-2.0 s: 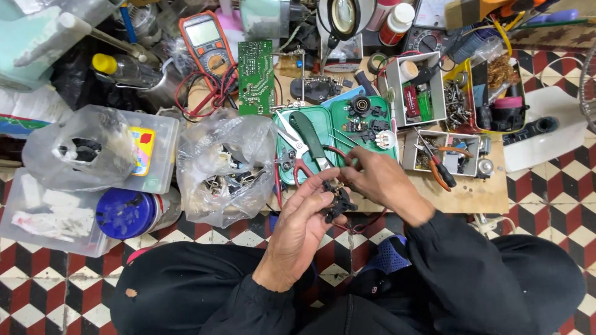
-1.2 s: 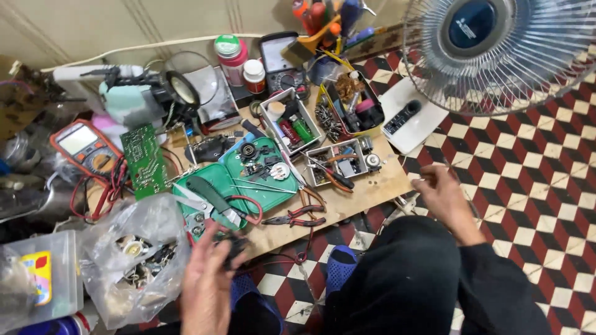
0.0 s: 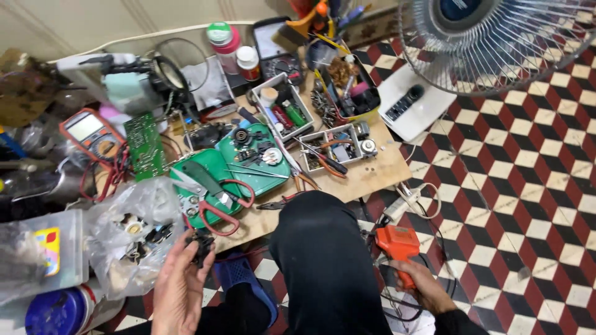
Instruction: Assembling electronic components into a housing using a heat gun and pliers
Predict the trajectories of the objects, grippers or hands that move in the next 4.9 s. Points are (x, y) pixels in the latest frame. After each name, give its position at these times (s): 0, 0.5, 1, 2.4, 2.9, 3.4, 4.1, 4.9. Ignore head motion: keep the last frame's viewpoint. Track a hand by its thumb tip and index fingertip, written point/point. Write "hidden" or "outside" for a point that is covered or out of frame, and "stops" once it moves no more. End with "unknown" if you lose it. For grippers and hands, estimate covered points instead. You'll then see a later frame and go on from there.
small black electronic switch component: (200, 247) (234, 242) (269, 240) (279, 238) (276, 240) (281, 241) (233, 277) hidden
orange soldering gun: (398, 245) (489, 184) (345, 158) (336, 164) (334, 164) (346, 163) (340, 176) (320, 184)
left hand: (190, 249)/(192, 231) (227, 244)/(226, 227) (263, 238)/(262, 226) (276, 238)/(274, 226) (275, 239)/(274, 227) (278, 242)/(276, 230) (221, 267)/(233, 251) (181, 258)/(175, 262)
right hand: (398, 263)/(392, 268) (438, 199)/(495, 155) (330, 184)/(343, 160) (322, 184)/(329, 187) (321, 185)/(328, 197) (330, 185)/(342, 183) (315, 194)/(328, 185) (294, 201)/(308, 189)

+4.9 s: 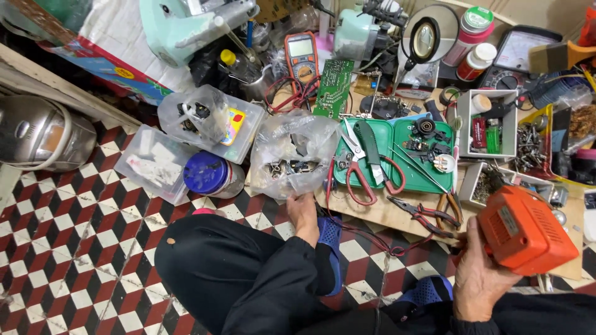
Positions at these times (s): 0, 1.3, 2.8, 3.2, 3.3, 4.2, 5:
orange soldering gun: (523, 231) (530, 236) (545, 248) (545, 245) (544, 247) (507, 224) (532, 242)
blue spool of solder wire: hidden hidden (312, 173) (355, 127) (383, 130) (395, 141) hidden
clear plastic bag of metal and black parts: (293, 154) (300, 127) (291, 131) stops
left hand: (309, 193)/(299, 191) (315, 179)/(315, 164) (319, 180)/(307, 181) (360, 143)/(348, 134) (382, 138)/(378, 135) (413, 164)/(411, 144) (410, 141)/(405, 145)
right hand: (476, 226)/(498, 225) (486, 226)/(499, 227) (496, 234)/(508, 233) (495, 233)/(505, 229) (494, 234)/(505, 230) (464, 226)/(471, 217) (488, 239)/(512, 222)

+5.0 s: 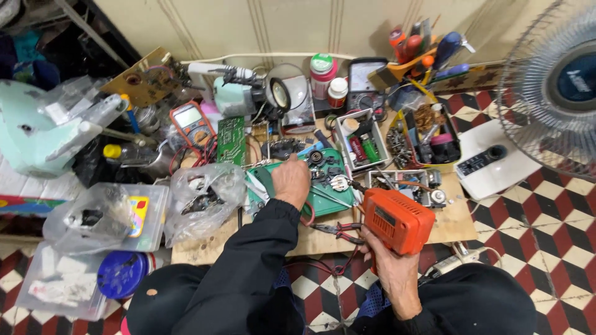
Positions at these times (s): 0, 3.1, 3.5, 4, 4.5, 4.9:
orange soldering gun: (397, 221) (468, 190) (500, 179) (387, 193) (375, 213) (373, 210)
left hand: (300, 169)/(298, 174) (303, 134)/(310, 121) (274, 92)/(281, 111) (298, 177)/(300, 169) (308, 184)/(309, 184) (310, 192)/(309, 191)
right hand: (367, 232)/(381, 211) (421, 196)/(442, 160) (441, 189)/(459, 173) (355, 207)/(359, 201) (347, 227)/(371, 194) (347, 222)/(349, 220)

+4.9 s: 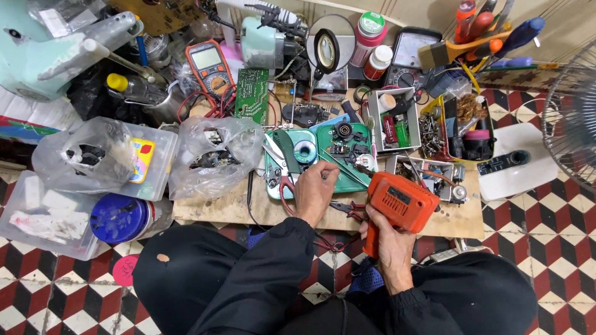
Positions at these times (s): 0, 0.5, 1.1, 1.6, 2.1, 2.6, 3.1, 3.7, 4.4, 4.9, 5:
small black electronic switch component: hidden hidden hidden hidden hidden hidden hidden (325, 188) (341, 190) stops
orange soldering gun: (401, 203) (398, 204) (399, 206) (399, 206) (398, 206) (395, 205) (394, 205) (415, 213) (434, 240) (419, 242) (416, 242)
left hand: (336, 172)/(335, 171) (333, 176)/(333, 177) (333, 177)/(331, 179) (331, 177)/(331, 179) (332, 177)/(331, 179) (334, 180)/(334, 178) (334, 180)/(334, 179) (313, 166)/(325, 171) (336, 194)/(332, 175) stops
right hand: (373, 210)/(374, 208) (370, 211)/(369, 211) (371, 213)/(370, 212) (371, 214)/(369, 213) (370, 213)/(368, 213) (366, 211)/(366, 220) (367, 209)/(365, 220) (385, 219)/(385, 212) (399, 247)/(396, 241) (386, 252)/(388, 240) (385, 253)/(393, 233)

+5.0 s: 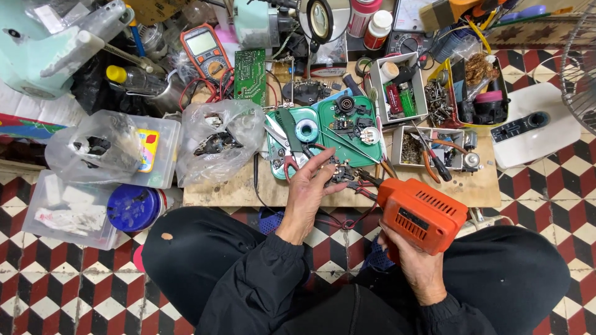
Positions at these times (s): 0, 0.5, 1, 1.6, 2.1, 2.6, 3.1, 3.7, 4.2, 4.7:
orange soldering gun: (421, 216) (418, 220) (415, 221) (413, 223) (412, 224) (412, 225) (413, 224) (420, 226) (415, 227) (412, 227)
right hand: (389, 229)/(397, 208) (385, 236)/(403, 204) (384, 236)/(401, 206) (383, 238)/(400, 209) (382, 239)/(394, 213) (380, 238)/(393, 214) (383, 240)/(397, 213) (386, 239)/(405, 212) (383, 241)/(397, 216) (382, 242)/(398, 215)

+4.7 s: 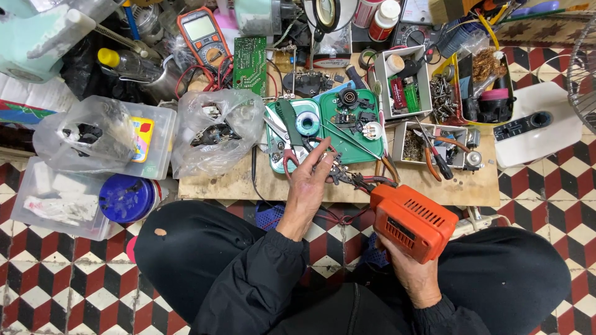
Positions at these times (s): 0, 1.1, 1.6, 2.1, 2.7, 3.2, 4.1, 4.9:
orange soldering gun: (413, 222) (434, 221) (431, 219) (419, 221) (415, 222) (414, 222) (433, 219) (428, 218)
right hand: (382, 238)/(399, 210) (394, 229)/(415, 201) (394, 228)/(396, 217) (385, 236)/(404, 207) (382, 238)/(401, 212) (380, 235)/(398, 209) (397, 227)/(394, 220) (395, 227)/(391, 222)

